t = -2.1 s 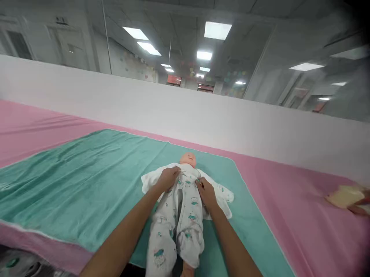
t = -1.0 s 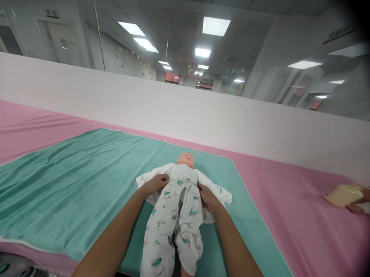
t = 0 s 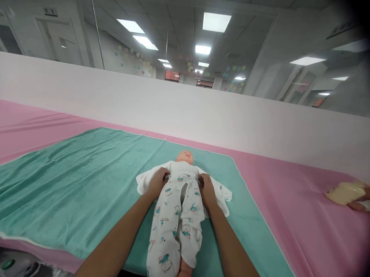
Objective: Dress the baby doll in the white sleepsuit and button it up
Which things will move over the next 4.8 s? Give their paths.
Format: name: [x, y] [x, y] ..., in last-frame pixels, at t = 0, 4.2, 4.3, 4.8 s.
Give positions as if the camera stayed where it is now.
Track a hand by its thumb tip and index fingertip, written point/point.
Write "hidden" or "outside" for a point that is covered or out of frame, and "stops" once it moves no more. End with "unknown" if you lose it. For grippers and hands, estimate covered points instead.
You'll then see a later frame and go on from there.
white printed sleepsuit pants: [179, 215] [176, 203] stops
left hand: [168, 178]/[169, 176] [167, 179]/[169, 175] [161, 192]/[162, 186] [151, 269]/[166, 237]
right hand: [199, 183]/[197, 177] [199, 180]/[197, 175] [200, 191]/[200, 183] [162, 267]/[158, 255]

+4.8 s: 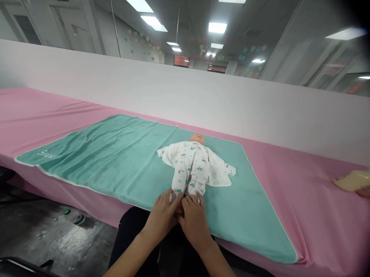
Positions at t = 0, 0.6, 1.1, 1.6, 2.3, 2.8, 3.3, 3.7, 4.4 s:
white printed sleepsuit pants: [190, 172] [189, 173] [190, 175] [190, 177] [195, 176] [194, 176] [195, 181] [205, 191] [205, 191]
left hand: [172, 212]/[183, 193] [173, 205]/[174, 187] [177, 207]/[173, 211] [173, 208]/[174, 206] [191, 203]/[190, 209] [192, 204]/[190, 207] [184, 217]/[189, 219] [167, 168]/[166, 163] [177, 164]/[175, 164]
right hand: [181, 211]/[178, 203] [183, 208]/[183, 207] [184, 218]/[180, 214] [201, 213]/[201, 203] [204, 214]/[202, 214] [201, 208]/[199, 207] [204, 229]/[205, 228] [226, 196]/[225, 196] [209, 184]/[203, 176]

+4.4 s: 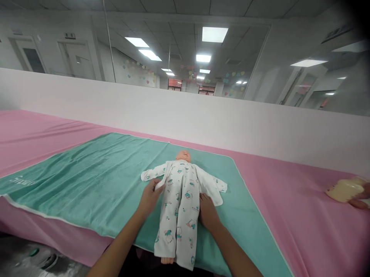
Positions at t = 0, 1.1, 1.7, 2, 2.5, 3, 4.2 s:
baby doll: [182, 186] [182, 186] [182, 186] [182, 186] [182, 186] [182, 186] [184, 176]
white printed sleepsuit pants: [180, 212] [180, 212] [180, 212] [180, 212] [180, 212] [180, 212] [183, 202]
left hand: [164, 185]/[162, 184] [194, 190]/[196, 189] [173, 169]/[172, 166] [190, 165]/[192, 162] [166, 195]/[168, 181] [165, 198]/[165, 201] [179, 184]/[175, 174]
right hand: [199, 205]/[193, 196] [214, 187]/[213, 184] [194, 174]/[192, 175] [190, 179]/[189, 172] [189, 172]/[189, 166] [177, 169]/[180, 162] [188, 195]/[189, 193]

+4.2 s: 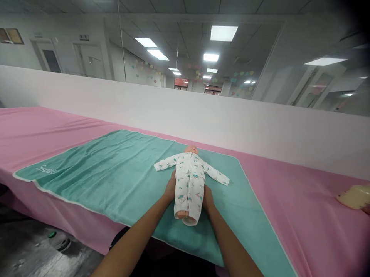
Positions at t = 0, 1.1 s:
white printed sleepsuit pants: [189, 195] [185, 207]

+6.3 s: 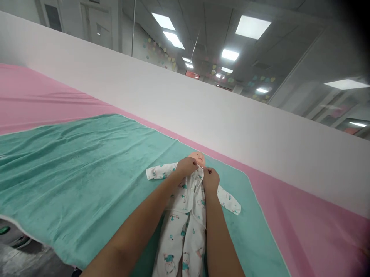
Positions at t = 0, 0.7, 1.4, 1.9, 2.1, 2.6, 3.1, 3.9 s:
left hand: [196, 168]/[195, 168] [196, 167]/[197, 170] [196, 167]/[196, 170] [198, 170]/[198, 170] [195, 169]/[198, 168] [194, 169]/[194, 174] [195, 168]/[195, 168] [194, 176]/[190, 179]
right hand: [205, 168]/[203, 172] [202, 167]/[201, 168] [199, 172]/[196, 170] [200, 172]/[202, 171] [200, 171]/[201, 169] [200, 170]/[202, 172] [194, 180]/[200, 182] [198, 176]/[198, 180]

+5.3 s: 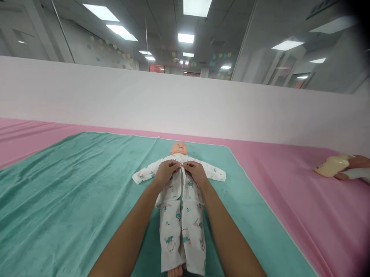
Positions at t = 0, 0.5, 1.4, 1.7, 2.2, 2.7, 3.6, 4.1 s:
left hand: [180, 164]/[180, 168] [180, 165]/[179, 168] [178, 169]/[180, 167] [178, 169]/[179, 167] [177, 169]/[178, 167] [178, 181]/[180, 182] [181, 177]/[180, 180] [178, 182]/[182, 181]
right hand: [184, 165]/[182, 166] [185, 168]/[183, 167] [183, 170]/[186, 168] [182, 170]/[185, 168] [183, 172]/[185, 171] [184, 181]/[186, 184] [183, 182]/[187, 180] [182, 181]/[187, 179]

